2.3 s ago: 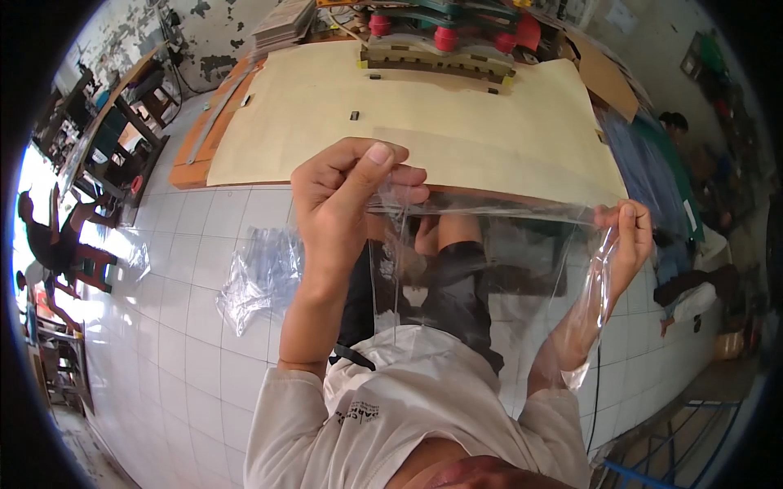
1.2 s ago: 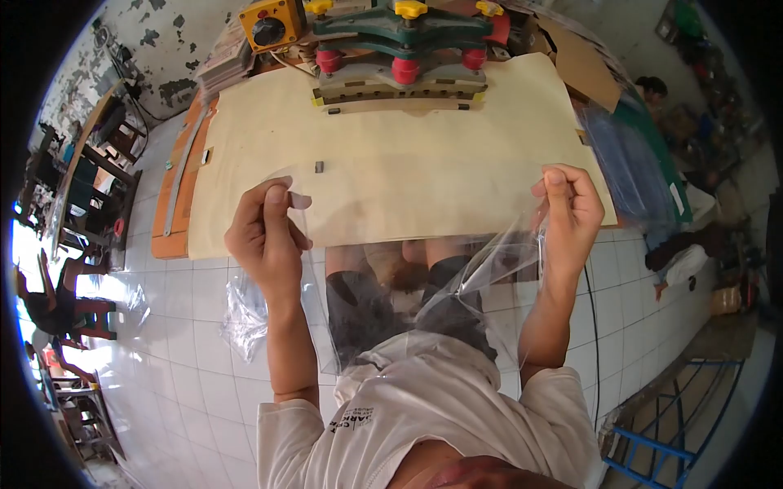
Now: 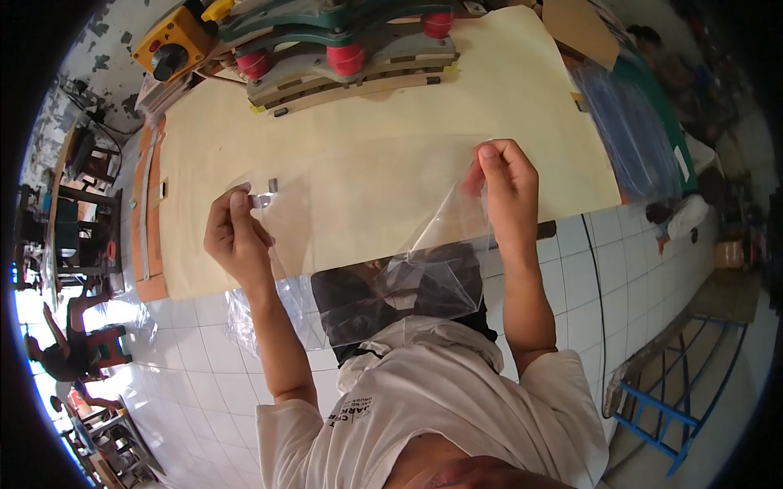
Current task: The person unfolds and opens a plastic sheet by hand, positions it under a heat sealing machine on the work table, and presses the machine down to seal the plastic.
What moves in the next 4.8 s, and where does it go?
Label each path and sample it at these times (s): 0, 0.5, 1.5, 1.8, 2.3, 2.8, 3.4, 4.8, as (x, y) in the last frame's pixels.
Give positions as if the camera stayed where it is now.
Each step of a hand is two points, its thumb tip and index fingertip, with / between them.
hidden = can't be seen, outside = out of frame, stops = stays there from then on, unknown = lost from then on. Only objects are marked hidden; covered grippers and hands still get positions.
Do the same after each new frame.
clear plastic sheet: (379, 235) (377, 260) (367, 280) (370, 278) (375, 275) (371, 243) (379, 210) (374, 190)
left hand: (235, 191)/(248, 188) (214, 231)/(230, 221) (211, 228)/(235, 218) (219, 225)/(244, 220) (225, 221)/(245, 216) (223, 198)/(236, 199) (255, 139)/(260, 155) (268, 133)/(270, 152)
right hand: (481, 146)/(471, 158) (516, 158)/(505, 166) (578, 162)/(555, 165) (568, 155)/(552, 161) (551, 155)/(536, 158) (520, 134)/(510, 146) (470, 97)/(469, 114) (439, 88)/(442, 103)

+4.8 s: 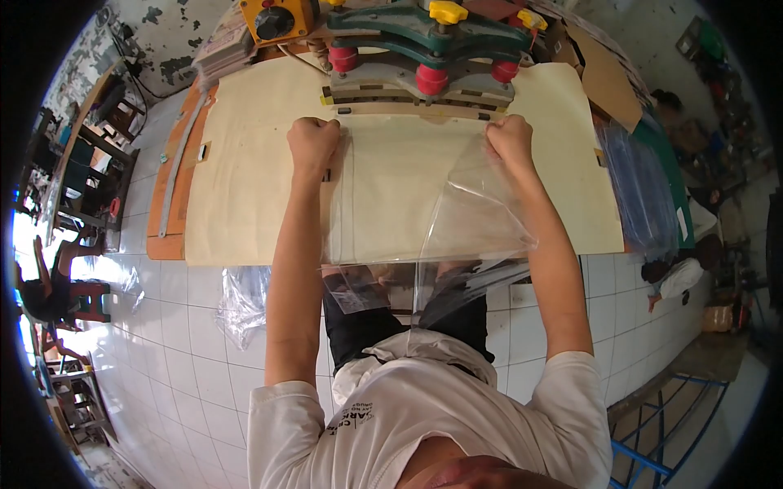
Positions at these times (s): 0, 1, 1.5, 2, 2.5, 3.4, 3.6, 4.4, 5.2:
left hand: (333, 125)/(331, 143) (333, 125)/(334, 135) (336, 123)/(326, 123) (337, 120)/(321, 119) stops
right hand: (490, 125)/(490, 138) (490, 120)/(491, 127) (490, 121)/(492, 126) (489, 121)/(493, 127) (489, 120)/(506, 119) stops

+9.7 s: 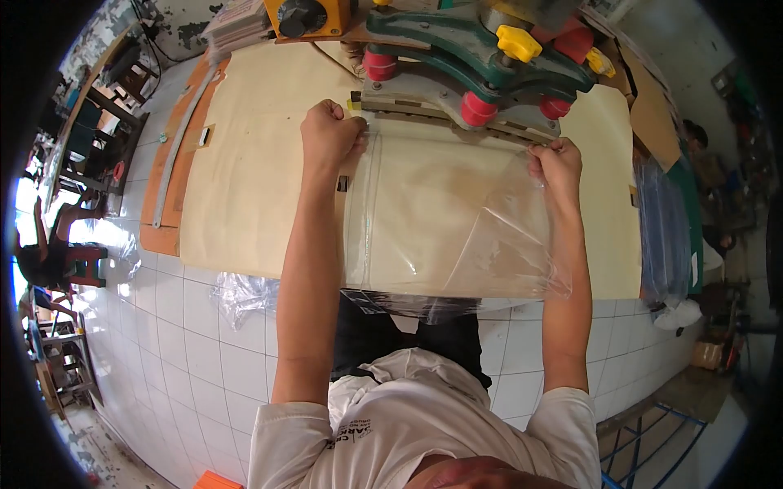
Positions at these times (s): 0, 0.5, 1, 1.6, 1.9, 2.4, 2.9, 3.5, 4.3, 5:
left hand: (359, 122)/(337, 121) (361, 119)/(339, 121) (364, 119)/(339, 122) (359, 122)/(339, 122) (363, 117)/(339, 121) (362, 120)/(337, 121) (362, 121)/(338, 122) (356, 123)/(341, 128) (249, 131)/(236, 129) (253, 134)/(243, 126)
right hand: (535, 146)/(547, 149) (535, 147)/(547, 149) (535, 147)/(548, 149) (535, 148)/(549, 149) (535, 148)/(549, 147) (536, 147)/(548, 146) (536, 148)/(550, 148) (536, 149)/(550, 154) (630, 194)/(637, 200) (618, 195)/(633, 192)

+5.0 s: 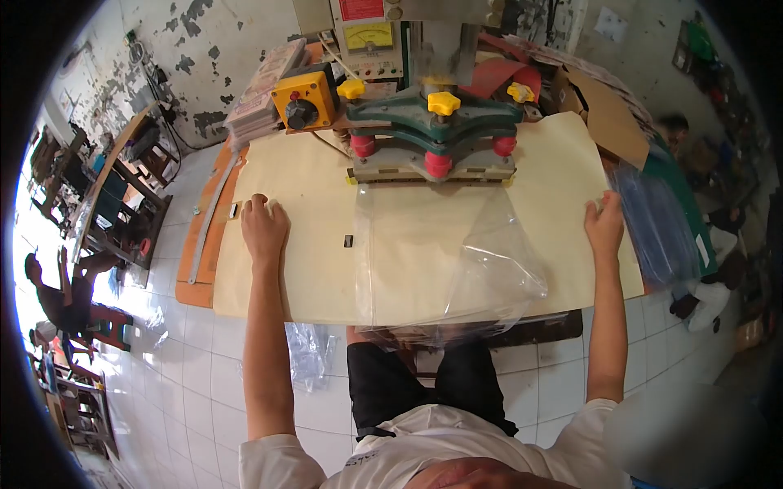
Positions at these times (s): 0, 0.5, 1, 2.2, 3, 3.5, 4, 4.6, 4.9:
right hand: (592, 203)/(605, 195) (592, 200)/(602, 200) (591, 199)/(605, 191) (589, 203)/(598, 203) (587, 203)/(595, 210) (587, 204)/(595, 210) (588, 204)/(596, 209) stops

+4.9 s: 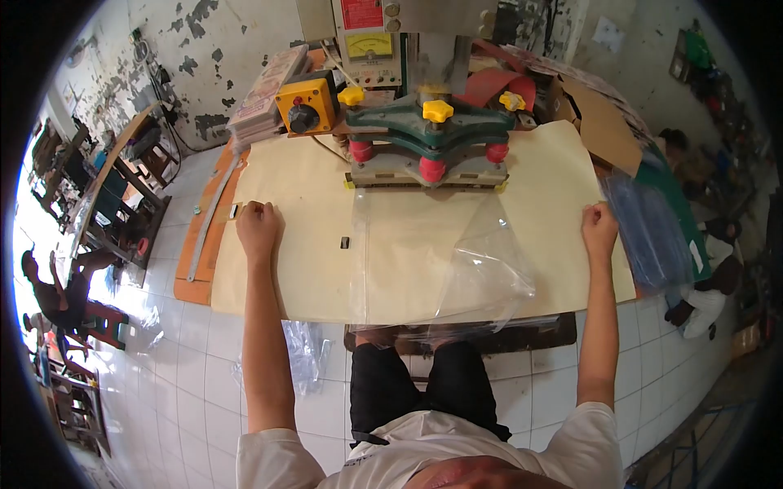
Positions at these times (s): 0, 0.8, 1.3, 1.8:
left hand: (268, 204)/(265, 209) (255, 203)/(258, 212) (241, 201)/(249, 211) (225, 205)/(241, 228)
right hand: (588, 207)/(593, 213) (597, 207)/(599, 214) (605, 205)/(605, 213) (615, 206)/(611, 214)

